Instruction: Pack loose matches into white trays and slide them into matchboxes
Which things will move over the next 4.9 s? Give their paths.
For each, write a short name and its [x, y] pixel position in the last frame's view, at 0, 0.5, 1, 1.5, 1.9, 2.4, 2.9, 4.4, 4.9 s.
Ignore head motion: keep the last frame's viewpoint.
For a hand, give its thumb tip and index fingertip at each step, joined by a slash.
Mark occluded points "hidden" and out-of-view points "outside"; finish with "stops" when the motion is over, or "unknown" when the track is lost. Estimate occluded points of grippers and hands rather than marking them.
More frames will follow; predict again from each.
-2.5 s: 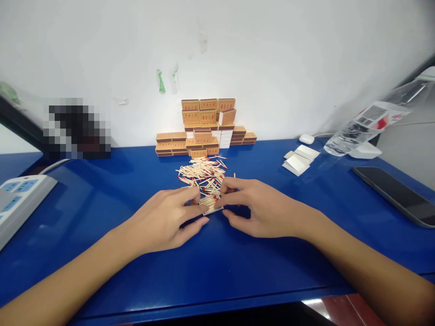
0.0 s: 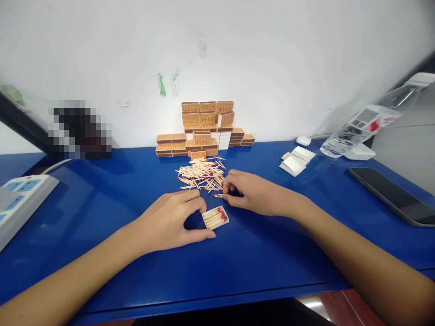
red-tipped wooden match: [220, 196] [226, 191] [224, 205] [219, 217] hidden hidden hidden hidden hidden
left hand: [213, 233]/[201, 217] [218, 242]/[201, 220] [215, 226]/[203, 210] [214, 228]/[213, 216] [214, 227]/[212, 215] [213, 227]/[211, 217] [213, 228]/[208, 215] [220, 239]/[219, 226] [216, 225]/[206, 219]
right hand: [225, 197]/[227, 197] [230, 190]/[234, 192] [230, 211]/[236, 213] [228, 220]/[232, 225] [219, 221]/[225, 222] [221, 222]/[224, 226] [240, 181]/[234, 184] [225, 208]/[230, 212] [227, 194]/[230, 196]

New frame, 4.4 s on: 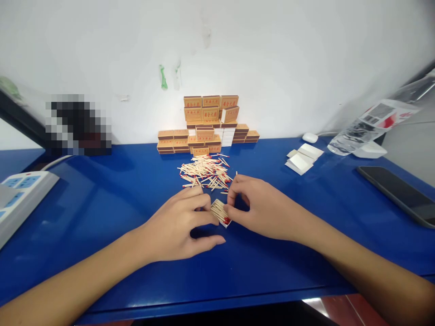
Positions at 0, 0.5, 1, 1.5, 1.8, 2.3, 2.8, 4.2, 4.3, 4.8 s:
white matchbox tray: [221, 213] [222, 213] [222, 214] [225, 217] [225, 221] [229, 221] [228, 222] [226, 221] [227, 221] [222, 215]
left hand: [224, 240]/[223, 227] [220, 226]/[210, 219] [219, 223]/[219, 200] [220, 228]/[219, 207] [227, 248]/[211, 223] [227, 238]/[215, 229] [227, 235]/[225, 216] [229, 241]/[218, 205] [226, 234]/[217, 210] [216, 224]/[214, 211]
right hand: [230, 207]/[234, 212] [231, 193]/[234, 195] [232, 190]/[238, 195] [230, 195]/[237, 199] [230, 203]/[237, 208] [226, 197]/[240, 211] [229, 193]/[235, 196] [229, 208]/[235, 213] [226, 213]/[233, 219] [231, 191]/[236, 192]

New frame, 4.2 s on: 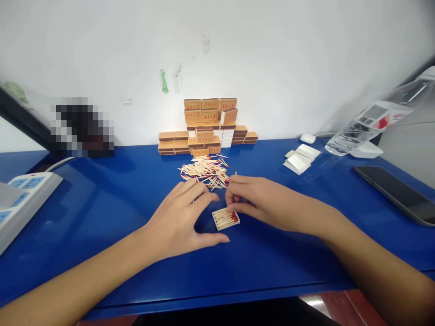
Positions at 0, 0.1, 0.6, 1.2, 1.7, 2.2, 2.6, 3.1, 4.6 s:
white matchbox tray: [226, 218] [226, 219] [222, 213] [218, 210] [216, 211] [217, 211] [221, 201] [224, 177] [228, 167]
orange matchbox sleeve: [241, 129] [241, 129] [241, 129] [241, 129] [240, 126] [204, 179] [199, 175] [203, 178] [202, 173]
left hand: [229, 238]/[218, 204] [225, 232]/[217, 209] [216, 222]/[214, 209] [214, 220]/[211, 203] [216, 223]/[209, 200] [204, 192]/[204, 173] [194, 185]/[193, 167] [198, 189]/[200, 169] [199, 189]/[198, 167]
right hand: [228, 206]/[234, 212] [225, 212]/[232, 217] [230, 190]/[235, 191] [249, 142]/[250, 145] [245, 125]/[254, 128] [214, 179]/[220, 185] [228, 210]/[228, 202] [229, 185]/[225, 174] [228, 174]/[226, 158]

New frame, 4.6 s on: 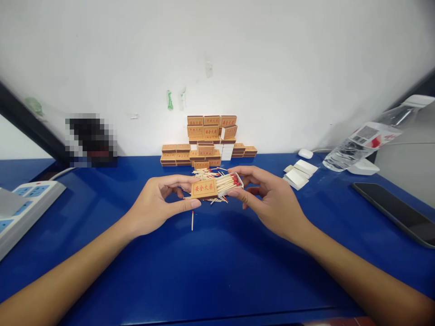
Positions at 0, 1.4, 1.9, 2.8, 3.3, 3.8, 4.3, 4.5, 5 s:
orange matchbox sleeve: [204, 188] [205, 182] [177, 151] [182, 150] stops
white matchbox tray: [294, 180] [294, 180] [294, 180] [294, 180] [292, 177] [227, 231] [226, 229] stops
left hand: [200, 204]/[199, 181] [197, 192]/[198, 173] [174, 157]/[174, 149] [193, 194]/[196, 194] [194, 194]/[194, 194] [217, 246]/[203, 217] [222, 243]/[218, 218] [220, 238]/[215, 224] [220, 239]/[211, 223]
right hand: [229, 190]/[227, 173] [216, 213]/[220, 166] [234, 193]/[224, 181] [268, 144]/[268, 150] [287, 176]/[300, 178] [221, 226]/[228, 215] [222, 181]/[225, 181] [220, 186]/[224, 185] [229, 182]/[234, 184]

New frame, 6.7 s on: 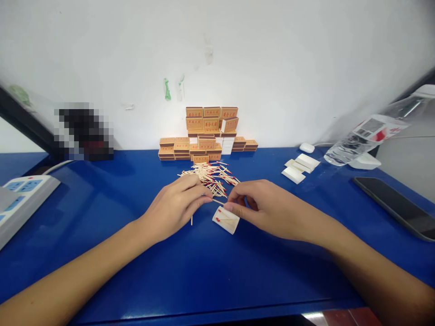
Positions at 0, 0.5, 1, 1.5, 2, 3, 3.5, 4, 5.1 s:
white matchbox tray: [226, 219] [226, 219] [226, 219] [226, 219] [228, 220] [221, 216] [218, 215] [219, 215] [218, 209]
red-tipped wooden match: [192, 220] [192, 220] [192, 220] [196, 220] [225, 217] hidden hidden hidden hidden
bunch of red-tipped matches: hidden hidden [234, 182] [234, 182] [234, 182] [235, 182] [243, 187] [247, 188] [249, 188]
left hand: [209, 199]/[212, 199] [208, 190]/[211, 191] [192, 187]/[185, 194] [193, 216]/[192, 220] [224, 215]/[223, 211] [220, 226]/[215, 210] [217, 224]/[213, 209] [218, 224]/[214, 209] [212, 215]/[209, 211]
right hand: [225, 207]/[234, 214] [218, 190]/[215, 195] [223, 216]/[232, 221] [228, 195]/[235, 203] [229, 194]/[244, 210] [236, 187]/[238, 183] [251, 189]/[251, 188] [244, 188]/[245, 189] [224, 215]/[222, 218]

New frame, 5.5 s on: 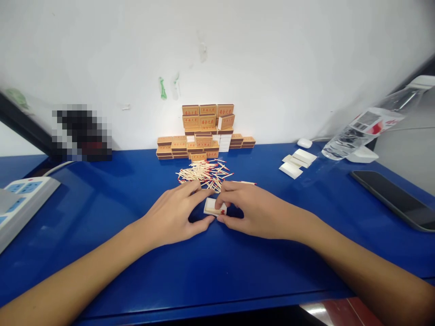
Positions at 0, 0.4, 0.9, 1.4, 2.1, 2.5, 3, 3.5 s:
white matchbox tray: [215, 207] [216, 211] [216, 212] [217, 213] [220, 219] [223, 219] [219, 214] [219, 212]
left hand: [210, 215]/[215, 197] [214, 221]/[210, 207] [215, 226]/[207, 209] [215, 226]/[207, 211] [222, 236]/[209, 237] [224, 236]/[205, 227] [211, 225]/[213, 205] [214, 222]/[215, 197]
right hand: [222, 218]/[220, 215] [248, 174]/[248, 178] [249, 188]/[249, 181] [244, 182]/[246, 184] [227, 219]/[234, 223] [234, 183]/[237, 186] [234, 183]/[237, 186] [229, 204]/[228, 208]

